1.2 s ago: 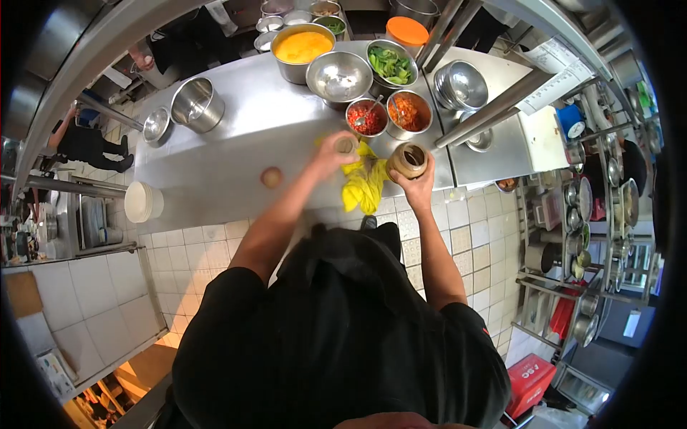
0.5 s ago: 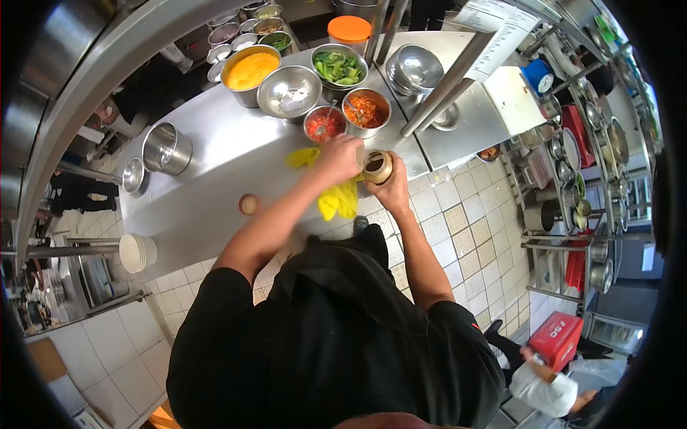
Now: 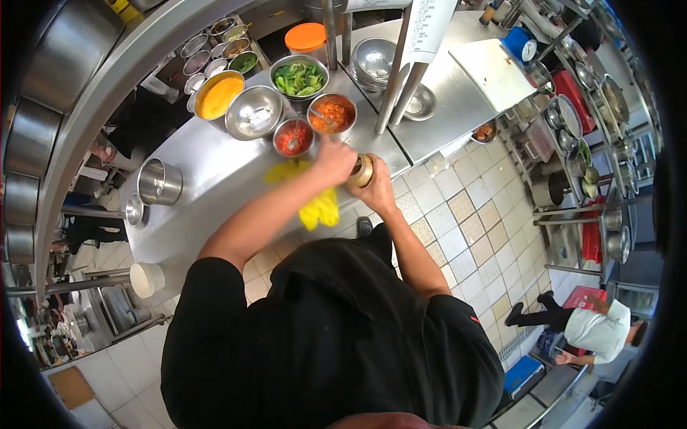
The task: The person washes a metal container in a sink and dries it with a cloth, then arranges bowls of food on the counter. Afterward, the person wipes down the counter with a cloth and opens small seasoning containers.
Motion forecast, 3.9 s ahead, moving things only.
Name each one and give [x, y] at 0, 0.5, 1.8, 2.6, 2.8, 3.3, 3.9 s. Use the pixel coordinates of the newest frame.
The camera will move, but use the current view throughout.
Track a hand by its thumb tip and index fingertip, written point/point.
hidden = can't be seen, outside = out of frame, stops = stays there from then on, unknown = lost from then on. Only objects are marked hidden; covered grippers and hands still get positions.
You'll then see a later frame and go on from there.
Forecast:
small seasoning container: [352, 165] [345, 163] [269, 148] [204, 240] [205, 242] [215, 241] [210, 251]
yellow cloth: [316, 202] [316, 202] [316, 202] [296, 186] [296, 186] [291, 190] [291, 190]
left hand: [342, 166]/[344, 160] [351, 175]/[350, 160] [289, 149]/[279, 142] [211, 233]/[205, 231] [212, 236]/[204, 235] [223, 238]/[210, 232] [220, 241]/[210, 235]
right hand: [352, 184]/[368, 154] [354, 188]/[372, 157] [361, 178]/[382, 149] [275, 214]/[270, 206] [281, 210]/[279, 207] [221, 218]/[218, 210] [208, 249]/[203, 242]

